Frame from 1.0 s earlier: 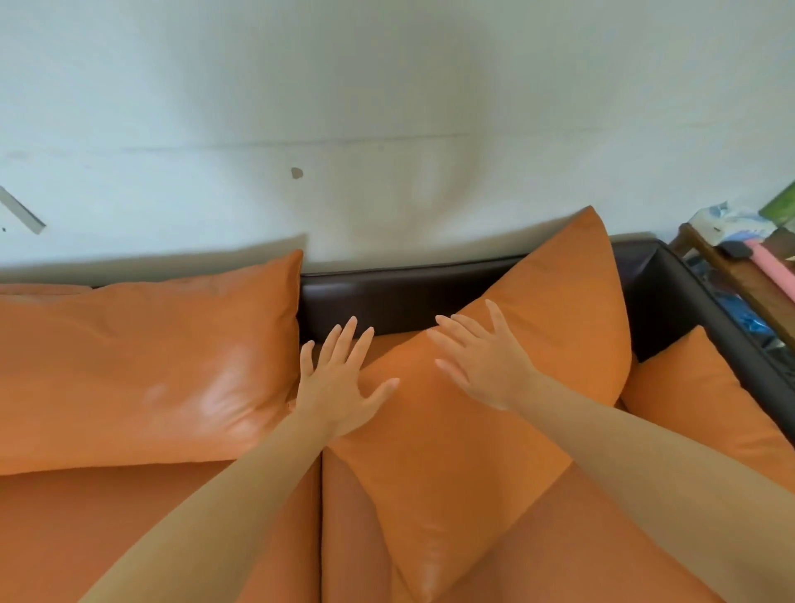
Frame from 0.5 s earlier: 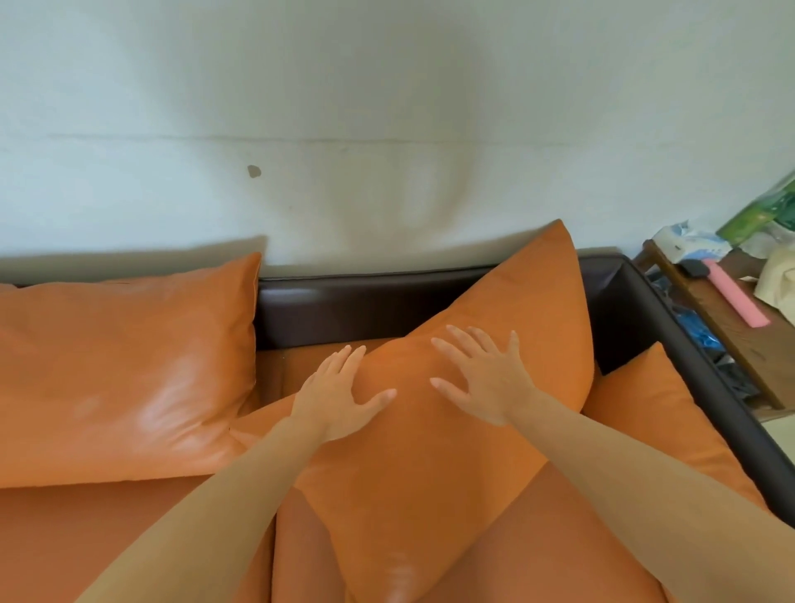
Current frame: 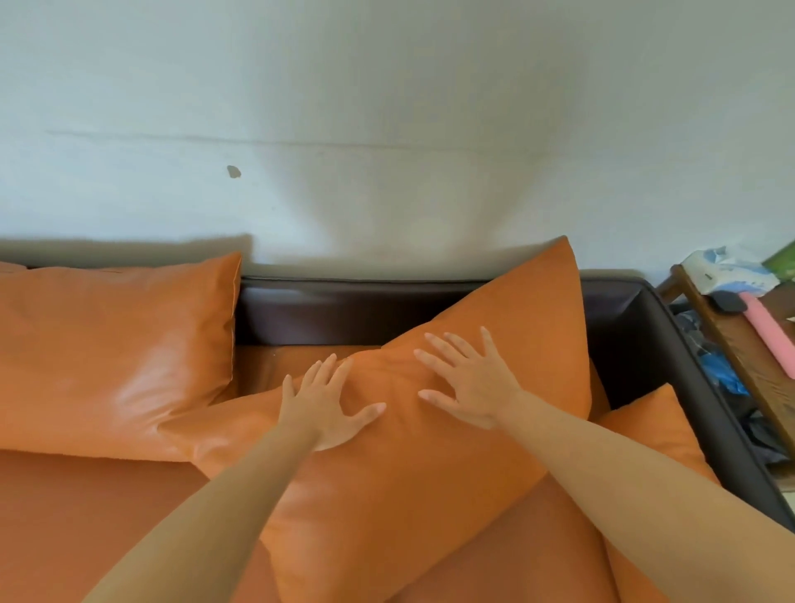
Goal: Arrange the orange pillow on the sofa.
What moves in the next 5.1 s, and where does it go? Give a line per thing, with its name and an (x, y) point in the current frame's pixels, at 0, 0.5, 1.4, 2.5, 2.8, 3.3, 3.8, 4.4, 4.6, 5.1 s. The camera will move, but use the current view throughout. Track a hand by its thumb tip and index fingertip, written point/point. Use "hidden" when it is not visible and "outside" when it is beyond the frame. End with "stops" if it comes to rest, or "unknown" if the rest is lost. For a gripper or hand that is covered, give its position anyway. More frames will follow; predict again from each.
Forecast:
large orange leather pillow: (416, 429) (424, 424) (424, 417) (421, 352) (420, 357) (416, 362) (417, 353) (413, 358) (412, 358) (428, 359)
left hand: (383, 402)/(352, 356) (381, 398)/(346, 363) (362, 367)/(348, 374) (365, 323)/(346, 284) (362, 326)/(349, 290) (379, 376)/(368, 337) (381, 355)/(366, 317) (371, 445)/(371, 367) (375, 436)/(371, 362) (360, 424)/(363, 363)
right hand: (420, 387)/(416, 347) (422, 356)/(417, 325) (440, 314)/(443, 327) (398, 334)/(403, 292) (392, 319)/(403, 286) (423, 378)/(429, 336) (417, 354)/(426, 315) (426, 443)/(435, 367) (426, 435)/(434, 357) (405, 438)/(410, 367)

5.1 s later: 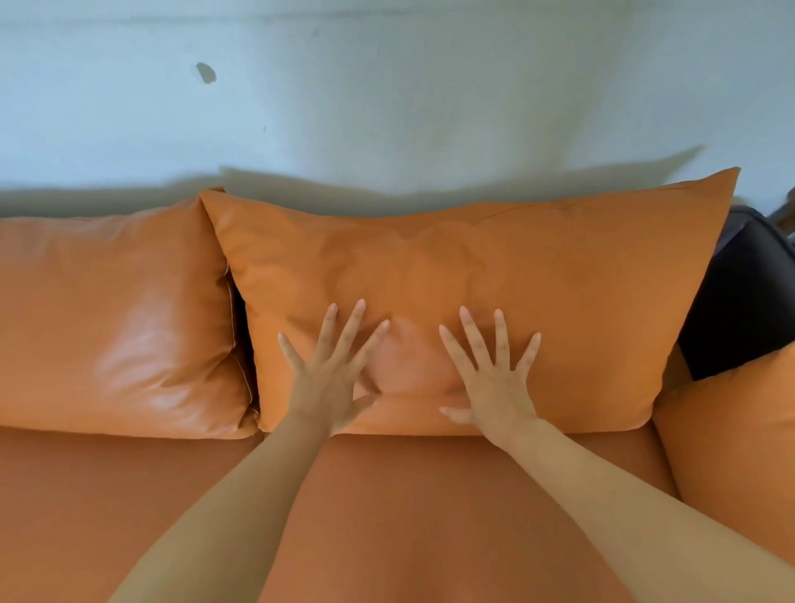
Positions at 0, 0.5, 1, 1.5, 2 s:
left hand: (383, 397)/(384, 320) (276, 409)/(256, 332) (183, 413)/(176, 317) (206, 372)/(190, 293) (192, 379)/(177, 312)
right hand: (441, 414)/(445, 325) (343, 383)/(333, 320) (273, 403)/(260, 319) (278, 384)/(264, 304) (276, 391)/(261, 314)

